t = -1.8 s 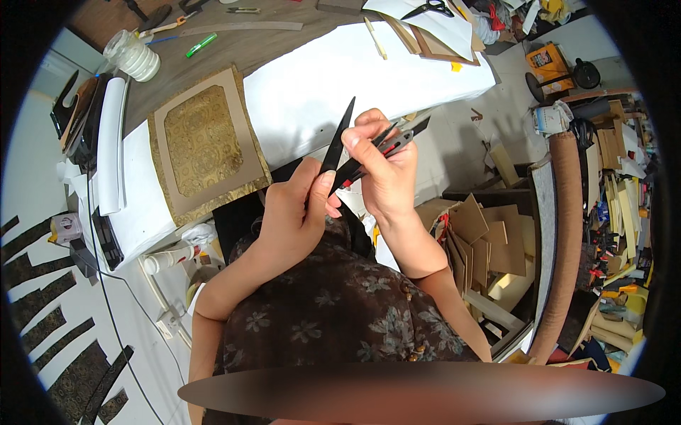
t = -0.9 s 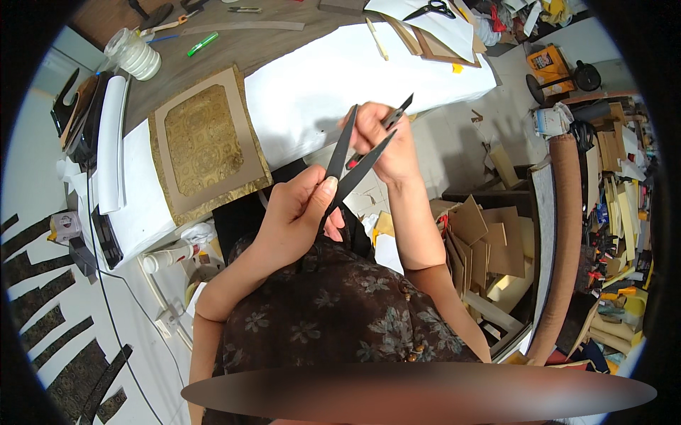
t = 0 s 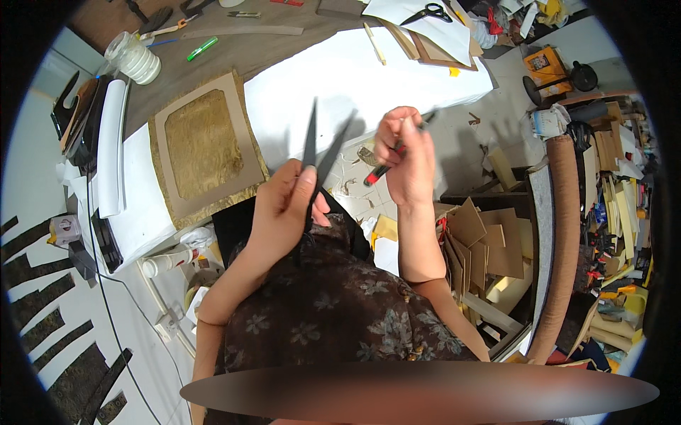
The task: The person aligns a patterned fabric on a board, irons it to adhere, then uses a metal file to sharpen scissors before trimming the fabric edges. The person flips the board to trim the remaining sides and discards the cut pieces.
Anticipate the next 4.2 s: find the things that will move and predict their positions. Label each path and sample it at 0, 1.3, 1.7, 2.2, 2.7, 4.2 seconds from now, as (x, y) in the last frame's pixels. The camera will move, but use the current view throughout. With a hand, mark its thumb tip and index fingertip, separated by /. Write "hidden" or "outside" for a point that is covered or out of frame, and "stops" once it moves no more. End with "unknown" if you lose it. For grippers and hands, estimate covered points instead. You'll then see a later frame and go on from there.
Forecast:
large black scissors: (310, 202) (289, 214) (289, 221) (290, 224) (276, 217) (288, 216)
red and grey utility knife: (400, 151) (366, 108) (384, 138) (375, 155) (355, 144) (378, 124)
left hand: (312, 172)/(316, 190) (299, 165)/(317, 187) (302, 178)/(310, 201) (305, 181)/(308, 206) (288, 182)/(284, 204) (296, 178)/(293, 213)
right hand: (400, 118)/(390, 122) (361, 96)/(350, 88) (379, 137)/(370, 126) (370, 149)/(363, 139) (357, 150)/(355, 132) (375, 137)/(379, 119)

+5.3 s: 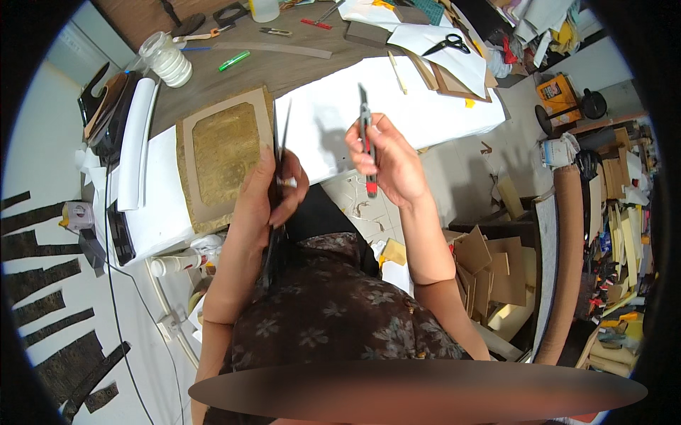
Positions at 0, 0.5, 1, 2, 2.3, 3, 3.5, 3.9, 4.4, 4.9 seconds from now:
large black scissors: (277, 197) (267, 172) (210, 200) (290, 208) (324, 213) (350, 185) (324, 173) (310, 149) stops
red and grey utility knife: (367, 143) (316, 153) (336, 79) (343, 70) stops
board with gold patterned fabric: (227, 155) (227, 155) (227, 155) (227, 155) (227, 155) (226, 153) (215, 141) stops
left hand: (278, 149)/(299, 174) (307, 144)/(278, 139) (189, 180)/(198, 173) (277, 189)/(283, 175) (310, 209)/(320, 206) (253, 188)/(257, 183) (271, 201)/(259, 188) (274, 213)/(259, 198) stops
right hand: (371, 122)/(356, 127) (325, 166)/(319, 173) (345, 89)/(337, 73) (352, 246)/(309, 244) (353, 261)/(335, 242) (346, 232)/(348, 210) (329, 216)/(319, 196) (310, 207)/(303, 169) (305, 207)/(300, 169) (305, 207)/(300, 174)

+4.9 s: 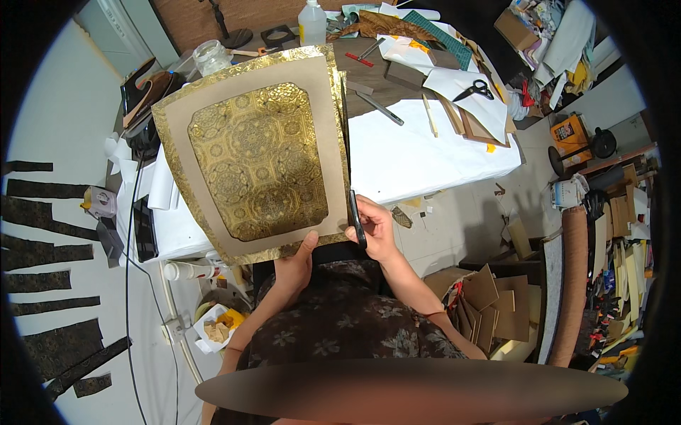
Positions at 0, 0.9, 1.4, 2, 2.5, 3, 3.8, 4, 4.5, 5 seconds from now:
large black scissors: (350, 178) (351, 181) (351, 183) (367, 171) (342, 189) (342, 164) (349, 153) (349, 153) (356, 154) (385, 169)
board with gold patterned fabric: (259, 163) (256, 164) (259, 165) (258, 161) (240, 170) (255, 175) (262, 180) (262, 180) (263, 179) (268, 186)
left hand: (311, 235)/(299, 218) (313, 237)/(297, 215) (312, 238)/(298, 218) (304, 236)/(286, 219) (293, 238)/(276, 219) (302, 243)/(288, 228) (307, 246)/(297, 233) (307, 245)/(298, 233) (306, 245)/(295, 231) (256, 232)/(260, 236)
right hand: (341, 232)/(339, 202) (341, 233)/(341, 204) (343, 231)/(342, 205) (382, 222)/(363, 192) (357, 241)/(335, 213) (340, 220)/(329, 189) (340, 210)/(336, 183) (339, 212)/(337, 182) (348, 203)/(344, 178) (400, 224)/(372, 204)

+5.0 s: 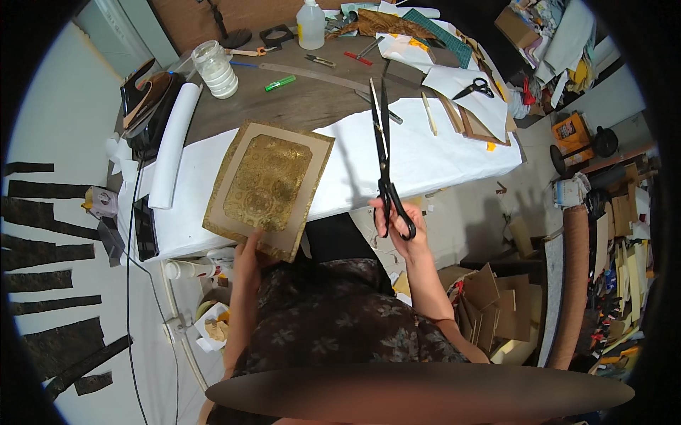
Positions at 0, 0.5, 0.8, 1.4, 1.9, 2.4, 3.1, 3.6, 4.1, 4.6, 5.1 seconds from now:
large black scissors: (384, 168) (319, 216) (310, 239) (304, 233) (294, 234) (296, 228) (346, 195) (374, 178) (386, 162) (354, 193) (348, 235)
board with gold patterned fabric: (268, 185) (270, 183) (270, 183) (270, 183) (270, 183) (270, 183) (270, 183) (268, 187) (252, 218) (244, 229) (241, 210)
small dark fabric scrap: hidden hidden hidden hidden (185, 257) (210, 338) hidden hidden hidden hidden hidden
left hand: (256, 231)/(260, 235) (294, 210)/(289, 195) (264, 212)/(264, 216) (248, 247)/(247, 236) (182, 270)/(191, 277) (204, 337)/(207, 338) (207, 325)/(215, 332) (279, 248)/(278, 244) (182, 223)/(172, 219) (269, 286)/(278, 281) (287, 236)/(281, 231)
right hand: (399, 223)/(371, 203) (360, 284)/(333, 250) (351, 294)/(332, 259) (344, 267)/(338, 224) (334, 266)/(323, 226) (328, 260)/(318, 224) (350, 249)/(352, 215) (365, 235)/(374, 206) (375, 203)/(380, 184) (351, 235)/(351, 216) (356, 282)/(354, 263)

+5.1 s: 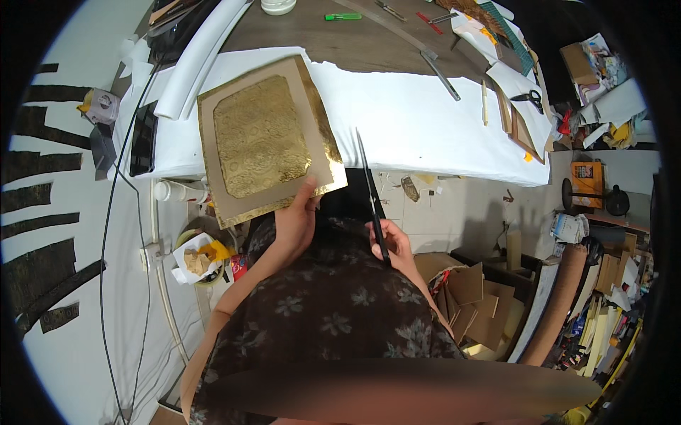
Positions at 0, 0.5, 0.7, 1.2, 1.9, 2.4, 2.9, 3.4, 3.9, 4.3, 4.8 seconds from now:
large black scissors: (372, 193) (358, 173) (356, 169) (357, 166) (359, 165) (357, 166) (401, 186) (424, 103) (414, 92) (376, 181) (358, 188)
board with gold patterned fabric: (263, 136) (240, 65) (240, 63) (235, 55) (235, 50) (235, 47) (207, 60) (241, 48) (243, 58) (193, 61) (200, 57)
left hand: (309, 177)/(302, 169) (301, 131)/(298, 108) (300, 127)/(296, 103) (304, 122)/(294, 97) unknown
right hand: (368, 245)/(369, 224) (358, 242)/(352, 208) (355, 237)/(350, 205) (355, 234)/(351, 204) (357, 233)/(353, 205) (355, 235)/(352, 207) (405, 251)/(379, 207) (365, 157)/(385, 131) (365, 145)/(385, 120) (388, 248)/(365, 222) (380, 254)/(358, 228)

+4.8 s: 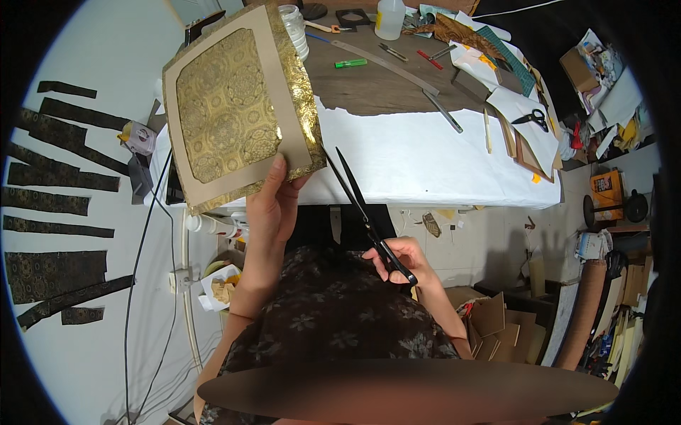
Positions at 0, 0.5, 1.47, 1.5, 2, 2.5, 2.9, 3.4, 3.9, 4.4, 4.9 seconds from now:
large black scissors: (367, 221) (367, 219) (362, 195) (363, 195) (365, 192) (364, 193) (363, 192) (361, 193) (361, 194) (360, 204) (373, 178)
board with gold patterned fabric: (229, 107) (229, 107) (252, 103) (251, 104) (247, 107) (245, 105) (244, 104) (241, 105) (243, 106) (238, 109) (262, 112)
left hand: (277, 159)/(275, 135) (276, 162)/(267, 137) (307, 178)/(298, 157) (308, 180)/(299, 158) (317, 183)/(306, 162) (317, 183)/(306, 161) (318, 186)/(301, 158) (316, 185)/(303, 160) (315, 188)/(301, 163) (308, 188)/(292, 164) (328, 201)/(315, 174)
right hand: (387, 280)/(368, 257) (385, 277)/(369, 253) (364, 261)/(352, 229) (364, 260)/(352, 228) (361, 255)/(351, 223) (358, 254)/(351, 225) (356, 252)/(351, 226) (356, 250)/(351, 226) (356, 251)/(350, 227) (363, 263)/(349, 230) (365, 241)/(357, 207)

